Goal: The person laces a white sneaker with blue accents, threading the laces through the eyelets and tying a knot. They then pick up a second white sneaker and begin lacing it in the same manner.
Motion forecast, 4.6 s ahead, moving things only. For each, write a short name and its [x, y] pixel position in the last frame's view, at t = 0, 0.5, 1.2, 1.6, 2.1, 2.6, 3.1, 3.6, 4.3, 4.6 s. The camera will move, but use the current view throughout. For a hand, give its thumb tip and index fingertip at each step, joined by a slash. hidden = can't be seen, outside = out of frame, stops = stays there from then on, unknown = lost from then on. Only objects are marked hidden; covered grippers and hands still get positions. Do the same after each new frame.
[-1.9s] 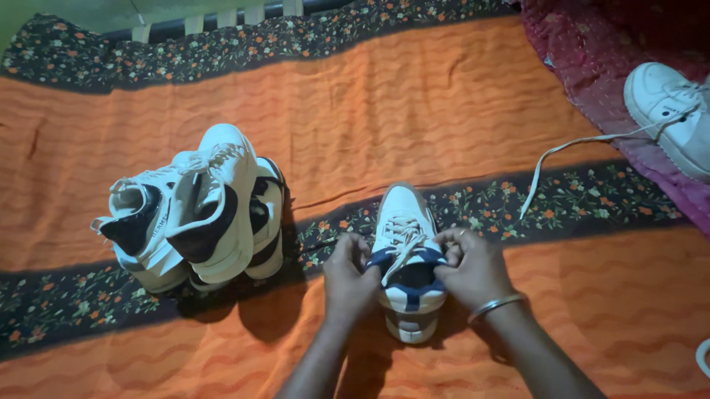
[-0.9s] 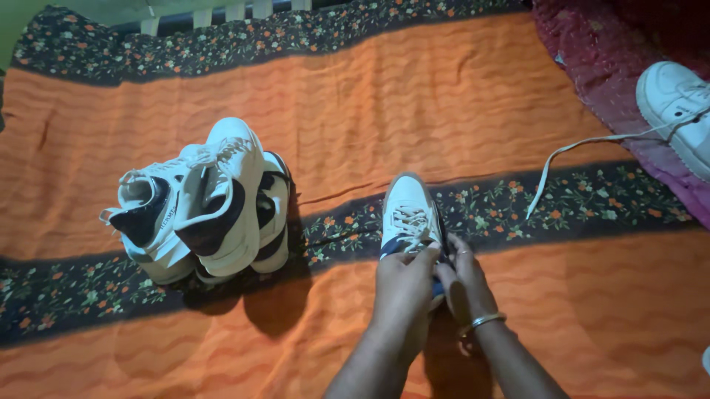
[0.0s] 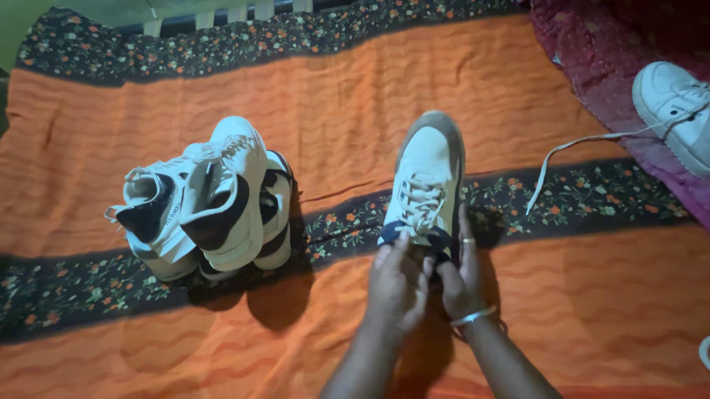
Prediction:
white sneaker with blue accents: [427, 191] [415, 191] [414, 191] [399, 184] [315, 175] [319, 173] [327, 204] stops
white high-top sneaker: [677, 113] [677, 113] [677, 113] [677, 113] [677, 113] [677, 113] [677, 113] [586, 55] [592, 76] [474, 164]
left hand: [402, 235]/[406, 234] [391, 234]/[394, 234] [392, 233]/[395, 236] [375, 226]/[383, 220] [301, 178]/[304, 180] [314, 186]/[316, 190] [423, 142]/[405, 132] [472, 95]/[455, 88] [482, 92]/[464, 88] [437, 132]/[423, 135]
right hand: [444, 264]/[461, 207] [434, 252]/[433, 216] [432, 254]/[432, 224] [418, 245]/[427, 213] [334, 198]/[342, 172] [344, 218]/[352, 193] [459, 136]/[477, 115] [583, 81]/[609, 40] [603, 52]/[616, 46] [476, 135]/[485, 132]

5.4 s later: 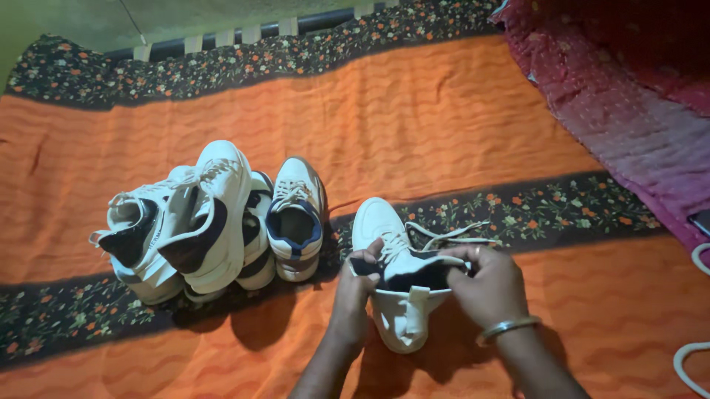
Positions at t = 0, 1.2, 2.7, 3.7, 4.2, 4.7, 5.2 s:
white high-top sneaker: [397, 273] [409, 253] [410, 253] [415, 252] [410, 249] [417, 253] [410, 252]
left hand: [372, 278]/[375, 257] [388, 278]/[377, 251] [403, 283]/[387, 264] stops
right hand: [447, 275]/[437, 255] [439, 295]/[428, 285] [427, 255]/[426, 242] [457, 237]/[459, 239] [408, 253]/[415, 249] [455, 232]/[459, 229] [435, 237]/[435, 240]

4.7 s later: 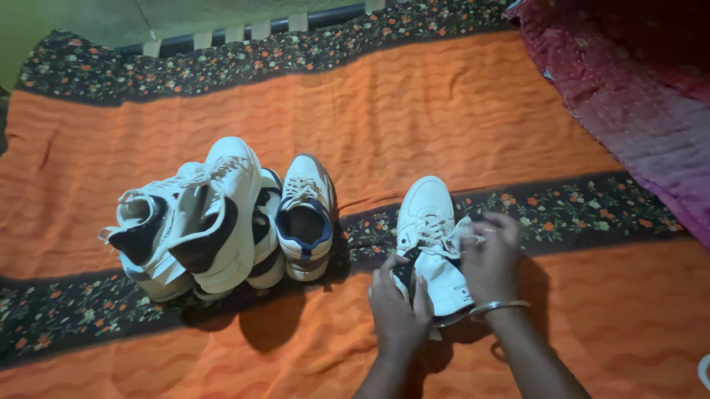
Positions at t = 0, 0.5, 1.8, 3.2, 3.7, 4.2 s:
left hand: [420, 279]/[400, 258] [419, 280]/[399, 259] [423, 276]/[400, 255] [417, 275]/[398, 259] [416, 250]/[424, 229] [425, 250]/[428, 246]
right hand: [472, 231]/[476, 227] [450, 235]/[451, 238] [425, 247]/[433, 241] [520, 221]/[512, 235] [447, 255]/[457, 250] [458, 251]/[460, 258]

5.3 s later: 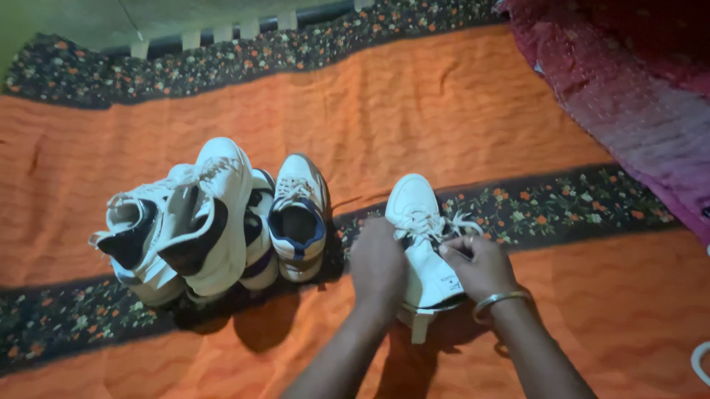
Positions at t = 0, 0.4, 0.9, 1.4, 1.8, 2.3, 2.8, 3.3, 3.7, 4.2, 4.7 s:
left hand: [388, 232]/[392, 232] [417, 247]/[417, 242] [410, 242]/[410, 215] [372, 233]/[365, 219] [381, 234]/[379, 245] [406, 240]/[397, 248] stops
right hand: [439, 248]/[441, 248] [437, 250]/[441, 251] [438, 250]/[439, 247] [438, 251]/[444, 252] [438, 252]/[441, 251] [414, 235]/[414, 229] [450, 223]/[457, 214] [422, 233]/[425, 230] [414, 242]/[417, 230] [450, 230]/[462, 215] [471, 229]/[480, 231]

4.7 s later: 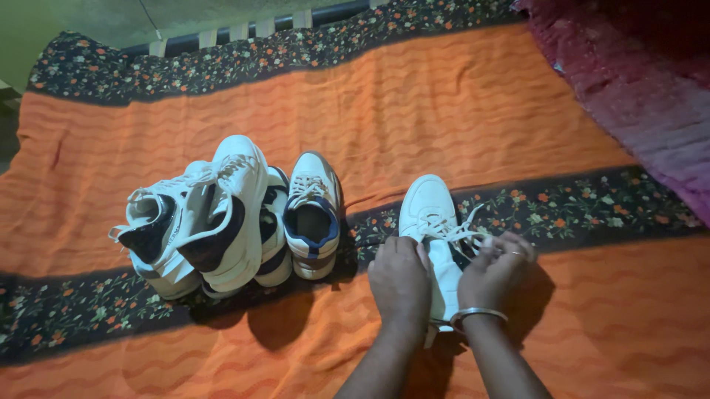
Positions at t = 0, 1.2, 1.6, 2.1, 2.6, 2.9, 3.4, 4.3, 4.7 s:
left hand: [421, 246]/[413, 250] [443, 255]/[437, 247] [430, 252]/[418, 242] [437, 255]/[430, 243] [443, 257]/[432, 249] [394, 244]/[386, 236] [389, 245]/[379, 238] [443, 254]/[428, 245] [438, 255]/[428, 238]
right hand: [489, 235]/[497, 236] [454, 249]/[460, 253] stops

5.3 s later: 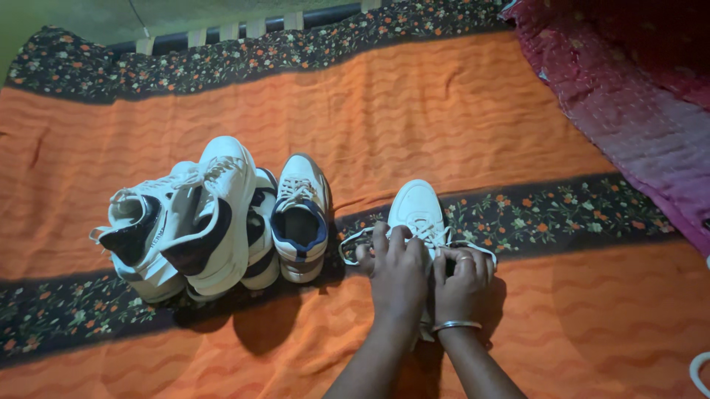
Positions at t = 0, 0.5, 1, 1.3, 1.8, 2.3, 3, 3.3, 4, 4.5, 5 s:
left hand: [428, 256]/[419, 246] [426, 258]/[420, 254] [393, 245]/[377, 238] [418, 248]/[408, 248] [413, 243]/[405, 248] stops
right hand: [440, 252]/[448, 255] [440, 252]/[448, 256] [443, 250]/[447, 256] [430, 241]/[431, 231] [442, 231]/[447, 227] [422, 237]/[426, 233] [430, 241]/[432, 226] [420, 239]/[426, 235] [486, 231]/[484, 231] [465, 232]/[471, 228] [455, 225]/[462, 222]

